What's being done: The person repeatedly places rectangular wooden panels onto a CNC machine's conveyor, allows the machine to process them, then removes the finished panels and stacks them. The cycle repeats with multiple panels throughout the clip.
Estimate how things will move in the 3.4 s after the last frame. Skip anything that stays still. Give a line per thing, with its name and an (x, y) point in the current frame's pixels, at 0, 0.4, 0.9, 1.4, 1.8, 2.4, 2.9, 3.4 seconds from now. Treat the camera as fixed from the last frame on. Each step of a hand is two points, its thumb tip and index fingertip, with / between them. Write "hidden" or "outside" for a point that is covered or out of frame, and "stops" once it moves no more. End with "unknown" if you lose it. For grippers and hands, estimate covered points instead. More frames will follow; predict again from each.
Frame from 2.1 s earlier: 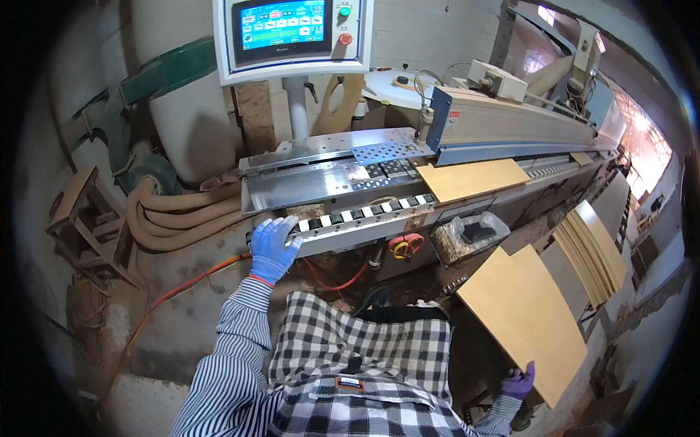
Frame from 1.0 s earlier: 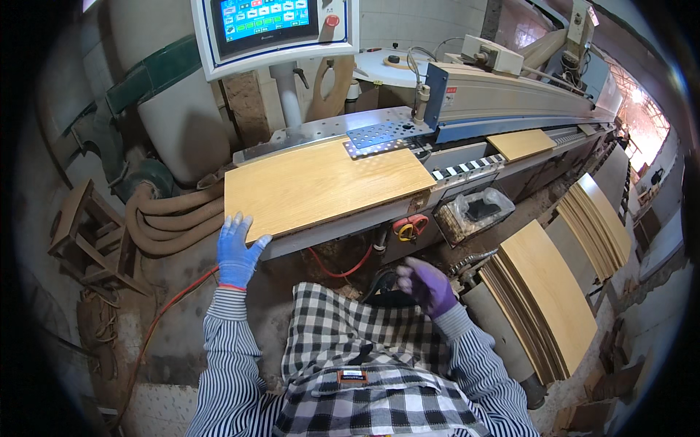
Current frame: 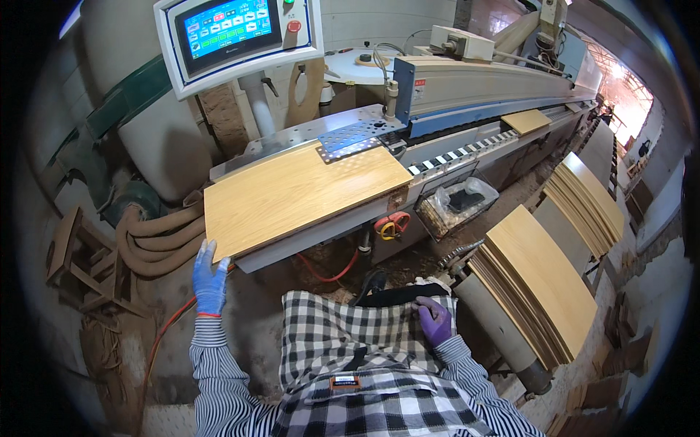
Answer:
light wooden panel: (303, 193) (316, 195) (323, 198) (348, 187) (547, 119) stops
light wooden panel: (544, 275) (544, 275) (544, 275) (544, 275) (547, 277) (546, 273) (520, 288) (452, 247)
left hand: (225, 262)/(212, 242) (220, 262)/(211, 243) (220, 261)/(210, 242) (259, 246)/(242, 224) (296, 231)/(274, 208) (290, 232)/(275, 212) (293, 233)/(277, 210) (317, 282)/(291, 236)
right hand: (422, 307)/(418, 299) (421, 308)/(418, 300) (421, 307)/(417, 300) (475, 264)/(478, 250) (486, 246)/(488, 234) (540, 296)/(529, 296) (542, 322)/(530, 321) (501, 297)/(489, 291)

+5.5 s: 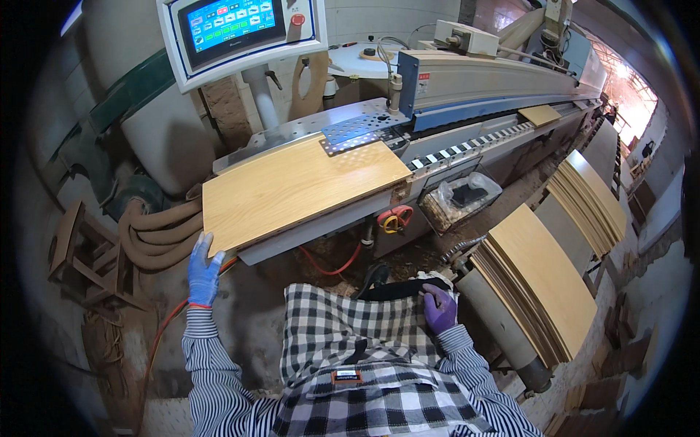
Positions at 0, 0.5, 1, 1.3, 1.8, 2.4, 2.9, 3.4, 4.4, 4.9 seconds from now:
light wooden panel: (302, 190) (324, 191) (356, 176) (383, 166) (565, 111) stops
light wooden panel: (546, 275) (546, 275) (546, 275) (547, 275) (548, 274) (523, 287) (465, 247) (273, 226) (301, 186) (301, 187)
left hand: (220, 255)/(209, 234) (226, 252)/(212, 230) (277, 231)/(257, 208) (296, 224)/(281, 197) (295, 225)/(279, 201) (293, 225)/(280, 202) (318, 268)/(294, 227) (262, 277)/(238, 252) (231, 253)/(214, 233) (230, 252)/(215, 233)
right hand: (428, 295)/(426, 287) (428, 295)/(425, 287) (481, 262)/(483, 250) (486, 245)/(484, 231) (501, 286)/(498, 286) (540, 319)/(527, 319) (510, 298)/(501, 291) (364, 225)/(350, 227) (424, 300)/(424, 292) (425, 301)/(423, 293)

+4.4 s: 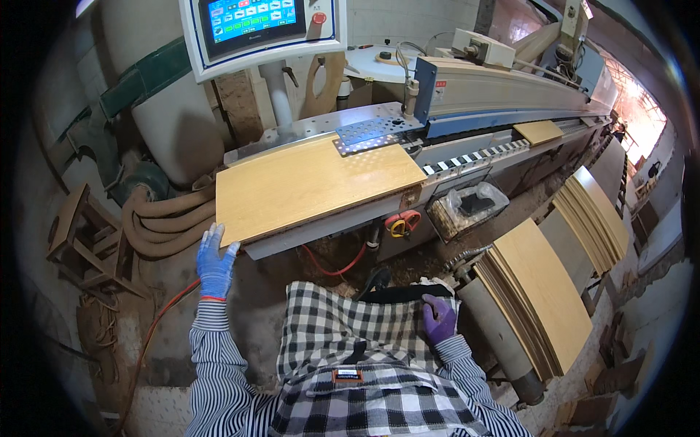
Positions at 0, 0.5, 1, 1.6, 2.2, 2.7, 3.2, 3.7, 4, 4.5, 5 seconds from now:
light wooden panel: (317, 184) (319, 185) (324, 186) (371, 177) (555, 131) stops
light wooden panel: (546, 290) (546, 290) (546, 290) (546, 290) (547, 285) (529, 290) (512, 296) (494, 266) (347, 243) (304, 187) (318, 185)
left hand: (236, 247)/(219, 226) (235, 246)/(221, 226) (238, 245)/(222, 224) (287, 227)/(277, 200) (293, 227)/(287, 205) (292, 226)/(287, 206) (292, 234)/(283, 208) (336, 298)/(323, 255) (316, 304)/(294, 268) (263, 238)/(244, 217) (263, 236)/(244, 214)
right hand: (426, 306)/(426, 298) (426, 307)/(425, 298) (425, 307)/(424, 299) (462, 270)/(464, 258) (483, 291)/(487, 278) (518, 308)/(507, 310) (538, 333)/(531, 331) (532, 317)/(523, 311) (421, 260)/(416, 255) (423, 244)/(420, 234) (491, 259)/(491, 249)

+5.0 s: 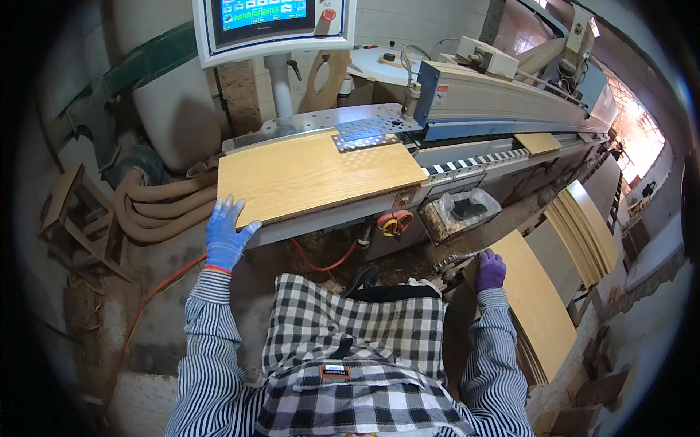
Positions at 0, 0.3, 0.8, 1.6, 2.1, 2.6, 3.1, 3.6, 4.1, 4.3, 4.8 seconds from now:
light wooden panel: (319, 176) (323, 175) (322, 174) (339, 175) (389, 167) (559, 144) stops
light wooden panel: (532, 299) (531, 298) (521, 303) (513, 306) (504, 309) (490, 286) (341, 225) (310, 175) (324, 173) stops
left hand: (256, 226)/(238, 203) (256, 227)/(238, 204) (235, 233)/(220, 212) (252, 227)/(238, 204) (300, 213)/(292, 187) (301, 242)/(287, 209) (271, 284)/(247, 251) (251, 230)/(234, 206) stops
right hand: (480, 264)/(481, 255) (467, 294)/(472, 286) (508, 317)/(497, 317) (519, 330)/(500, 329) (514, 346)/(501, 344) (514, 345)/(507, 340) (381, 261)/(381, 242) (434, 251)/(438, 239) (476, 274)/(477, 260) (468, 295)/(474, 282) (510, 309)/(503, 312)

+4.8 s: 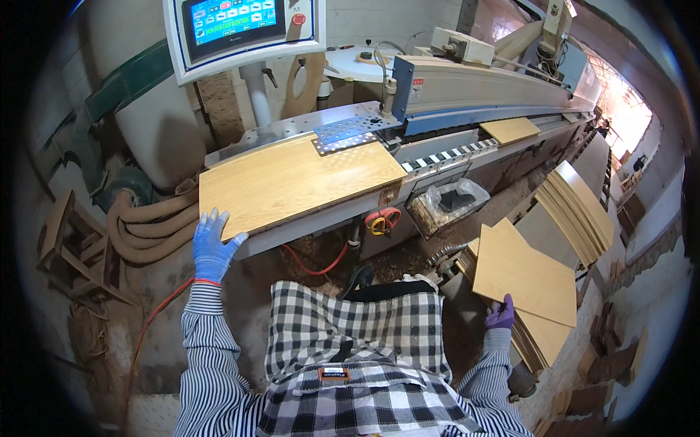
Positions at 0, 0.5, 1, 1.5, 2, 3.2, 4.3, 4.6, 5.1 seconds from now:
light wooden panel: (300, 180) (301, 182) (299, 182) (311, 179) (354, 170) (570, 112) stops
light wooden panel: (525, 276) (501, 292) (491, 288) (492, 288) (491, 288) (326, 229) (290, 193) (290, 188) (296, 178)
left hand: (243, 238)/(223, 215) (229, 241)/(212, 219) (216, 246)/(205, 225) (233, 239)/(216, 216) (288, 218)/(270, 196) (274, 293)/(252, 261) (252, 228)/(232, 206) (251, 229)/(232, 207) (248, 234)/(229, 213)
right hand: (509, 296)/(503, 299) (504, 317)/(493, 313) (507, 317)/(496, 309) (524, 324)/(514, 316) (527, 322)/(517, 314) (383, 252)/(377, 248) (418, 283)/(425, 276) (447, 276)/(454, 269) (468, 253)/(467, 242)

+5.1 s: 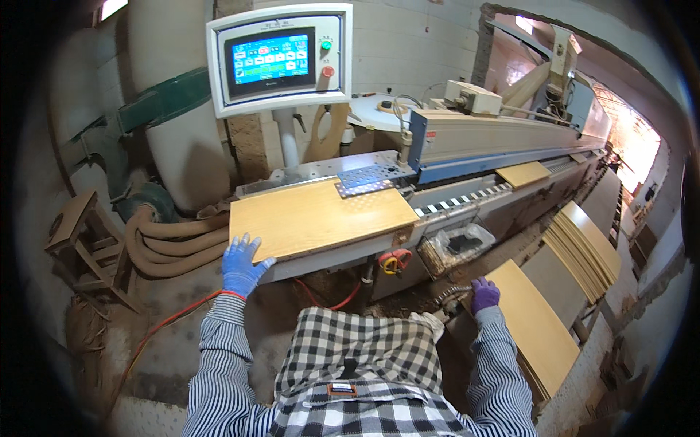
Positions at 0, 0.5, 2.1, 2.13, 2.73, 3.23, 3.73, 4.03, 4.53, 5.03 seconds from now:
light wooden panel: (323, 215) (319, 218) (391, 206) (395, 206) (474, 194) stops
light wooden panel: (530, 321) (522, 322) (515, 337) (514, 337) (393, 265) (324, 230) (336, 220) (342, 217) (333, 222) (324, 220)
left hand: (271, 262)/(255, 241) (246, 269)/(234, 251) (320, 252)/(315, 229) (321, 253)/(317, 230) (325, 324)/(304, 286) (261, 282)/(243, 262) (262, 259)/(246, 239) (262, 257)/(247, 236) (250, 266)/(243, 246) (243, 271)/(230, 251)
right hand: (473, 292)/(472, 283) (485, 323)/(477, 323) (532, 371)/(522, 370) (531, 372)/(521, 372) (439, 309)/(432, 304) (373, 266)/(364, 260) (414, 325)/(415, 322) (411, 323)/(413, 324) (457, 307)/(462, 299) (465, 314)/(466, 308)

